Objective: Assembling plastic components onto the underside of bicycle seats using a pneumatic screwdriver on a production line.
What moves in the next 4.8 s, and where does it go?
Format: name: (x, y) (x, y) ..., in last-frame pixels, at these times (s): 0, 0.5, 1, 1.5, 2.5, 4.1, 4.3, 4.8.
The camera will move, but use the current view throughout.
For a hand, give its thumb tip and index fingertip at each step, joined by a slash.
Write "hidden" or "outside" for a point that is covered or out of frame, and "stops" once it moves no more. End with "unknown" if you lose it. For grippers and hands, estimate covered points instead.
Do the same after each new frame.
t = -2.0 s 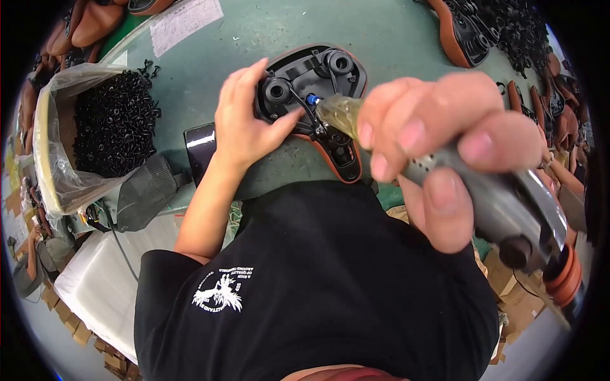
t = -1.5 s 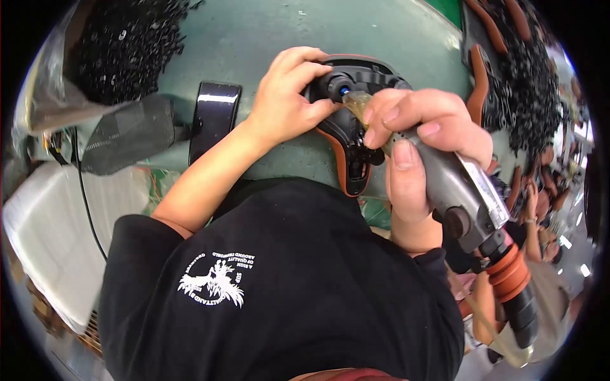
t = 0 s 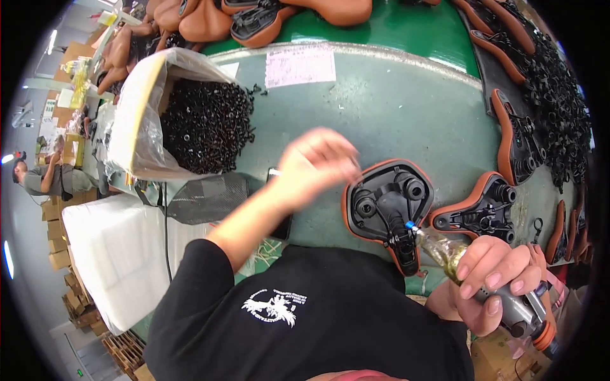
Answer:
pneumatic screwdriver: (486, 288) (478, 305) (493, 296) (479, 257) (470, 253) (453, 249) (480, 294) (455, 294)
brown bicycle seat with black underside: (390, 208) (390, 208) (393, 211) (386, 215) (385, 221) hidden hidden hidden
left hand: (349, 166)/(350, 155) (393, 245)/(408, 236) (388, 192)/(415, 161) (396, 196)/(411, 179) (400, 205)/(411, 184) (268, 104)/(271, 100) (340, 196)/(343, 175) (360, 239)/(374, 232)
right hand: (492, 302)/(517, 286) (472, 332)/(508, 313) (473, 289)/(504, 281) (450, 227)/(469, 218) (442, 232)/(466, 219) (429, 260)/(433, 242) (479, 305)/(505, 288) (432, 313)/(464, 294)

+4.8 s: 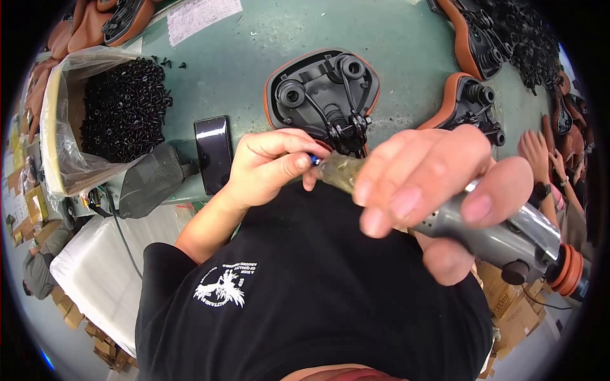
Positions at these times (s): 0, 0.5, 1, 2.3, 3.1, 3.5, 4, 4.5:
pneumatic screwdriver: (457, 214) (459, 167) (341, 145) (499, 203) (504, 230) (483, 153) (432, 101) (508, 182)
brown bicycle seat with black underside: (325, 100) (327, 104) (320, 114) (340, 108) (340, 108) (333, 123) (332, 128) (286, 32)
left hand: (306, 165)/(321, 151) (293, 102)/(281, 76) (299, 105)/(279, 77) (242, 57)/(249, 54) (351, 154)/(367, 138) (334, 98)/(354, 62) (342, 102)/(349, 81) (268, 16)/outside
right hand: (425, 250)/(474, 213) (415, 153)/(452, 118) (302, 138)/(304, 103) (498, 238)/(539, 214) (481, 259)/(523, 247) (451, 137)/(483, 90) (368, 84)/(382, 71) (487, 162)/(504, 143)

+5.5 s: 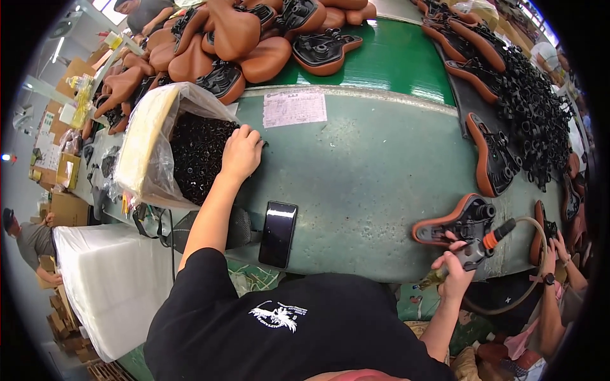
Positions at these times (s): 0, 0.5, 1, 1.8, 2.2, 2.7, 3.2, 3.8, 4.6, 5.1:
pneumatic screwdriver: (462, 259) (440, 255) (458, 290) (466, 280) (459, 276) (430, 254) (404, 227) (455, 278) (478, 279) (481, 289)
brown bicycle seat with black underside: (379, 61) (384, 24) stops
brown bicycle seat with black underside: (462, 224) (462, 224) (462, 224) (380, 221) (381, 223) (386, 226) (389, 233) (388, 227) stops
left hand: (259, 145)/(255, 142) (347, 211)/(353, 208) (375, 256)/(384, 250) (364, 223)/(363, 190) (367, 224)/(361, 191) (373, 214)/(367, 199) (379, 217)/(369, 199) (256, 140)/(254, 135) (271, 132)/(266, 131) (387, 248)/(394, 241)
right hand: (447, 254)/(454, 245) (422, 272)/(423, 260) (459, 302)/(479, 279) (460, 294)/(481, 272) (455, 279)/(475, 261) (406, 242)/(421, 223) (368, 218)/(374, 213) (437, 276)/(461, 264) (448, 273)/(474, 262) (472, 301)/(494, 283)

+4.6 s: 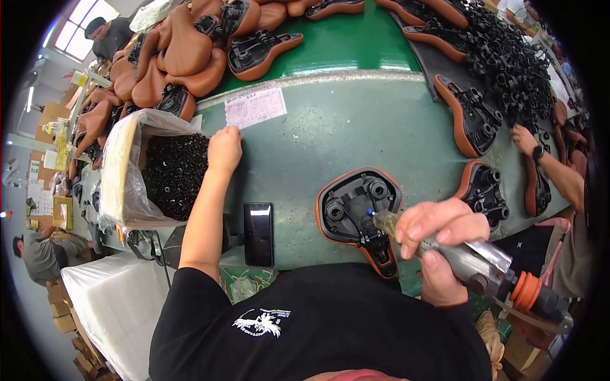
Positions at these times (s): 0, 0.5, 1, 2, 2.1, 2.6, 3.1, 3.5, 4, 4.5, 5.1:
pneumatic screwdriver: (456, 259) (460, 271) (456, 272) (416, 209) (431, 218) (474, 248) (465, 237) (421, 230) (463, 272) (447, 254) (449, 254)
brown bicycle seat with black underside: (360, 211) (360, 211) (360, 211) (366, 232) (367, 232) (328, 27) (328, 27) (328, 27) hidden hidden hidden
brown bicycle seat with black underside: (481, 192) (481, 192) (481, 192) (481, 192) (481, 192) (481, 192) (481, 192) (373, 194) (370, 196) (370, 196) (368, 201)
left hand: (239, 136)/(234, 136) (361, 233)/(366, 225) (367, 232)/(379, 204) (372, 206)/(376, 187) (370, 207)/(380, 186) (305, 70)/(299, 60) (214, 171)/(214, 169) (210, 169)/(210, 167) (348, 222)/(358, 212) (355, 237)/(363, 225) (348, 203)/(343, 156)
right hand: (421, 254)/(446, 240) (449, 285)/(475, 262) (443, 293)/(467, 271) (383, 196)/(388, 182) (393, 205)/(403, 185) (457, 239)/(464, 230) (451, 231)/(456, 223) (401, 248)/(399, 230) (475, 290)/(495, 259) (441, 274)/(462, 240) (432, 255)/(456, 231)

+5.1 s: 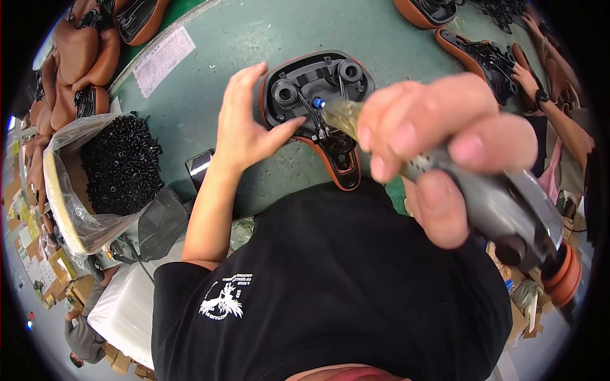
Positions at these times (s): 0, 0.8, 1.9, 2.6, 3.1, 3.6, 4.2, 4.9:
pneumatic screwdriver: (462, 189) (394, 129) (427, 168) (504, 230) (500, 165) (432, 99) (460, 97) (423, 97)
brown bicycle seat with black underside: (320, 107) (328, 107) (326, 110) (326, 110) (329, 119) (327, 123) (325, 121) (334, 125)
left hand: (294, 116)/(265, 64) (305, 97)/(293, 83) (160, 140)/(156, 138) (344, 149)/(363, 142) (329, 102)/(352, 64) (338, 98)/(339, 77) (338, 101)/(346, 75) (336, 100)/(347, 76)
right hand: (426, 183)/(477, 148) (334, 117)/(345, 84) (403, 170)/(436, 134) (483, 263)/(524, 243) (452, 141)/(487, 111) (367, 84)/(376, 66) (402, 81)/(424, 49) (370, 74)/(370, 54)

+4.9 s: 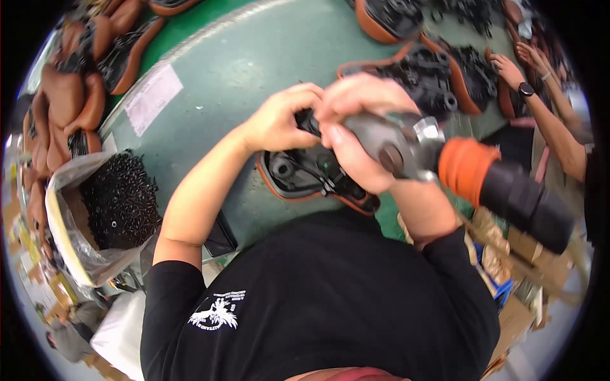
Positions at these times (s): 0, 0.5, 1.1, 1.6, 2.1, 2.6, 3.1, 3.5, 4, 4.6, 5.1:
pneumatic screwdriver: (386, 143) (414, 157) (437, 139) (367, 111) (446, 184) (382, 273) (367, 245) (288, 195) (256, 170) (431, 247) (466, 274)
brown bicycle seat with black underside: (310, 170) (295, 179) hidden hidden hidden hidden hidden hidden hidden hidden hidden
brown bicycle seat with black underside: (415, 79) (415, 79) (415, 79) (346, 75) (286, 149) (286, 149) (293, 145) (288, 149) (274, 177) (287, 157) (287, 157)
left hand: (313, 140)/(322, 115) (307, 142)/(319, 121) (168, 123)/(158, 118) (144, 174)/(136, 169) (201, 167)/(208, 152) (277, 208)/(280, 194) (280, 144)/(249, 117) (276, 143)/(262, 129) (278, 144)/(257, 129) (152, 188)/(147, 189) (294, 198)/(305, 183)
right hand: (335, 124)/(331, 111) (347, 150)/(358, 121) (417, 128)/(423, 117) (343, 127)/(345, 114) (396, 194)/(408, 162) (365, 286)/(386, 260) (352, 236)/(361, 218) (252, 186)/(243, 161) (233, 170)/(214, 162) (366, 242)/(389, 230) (425, 288)/(465, 269)

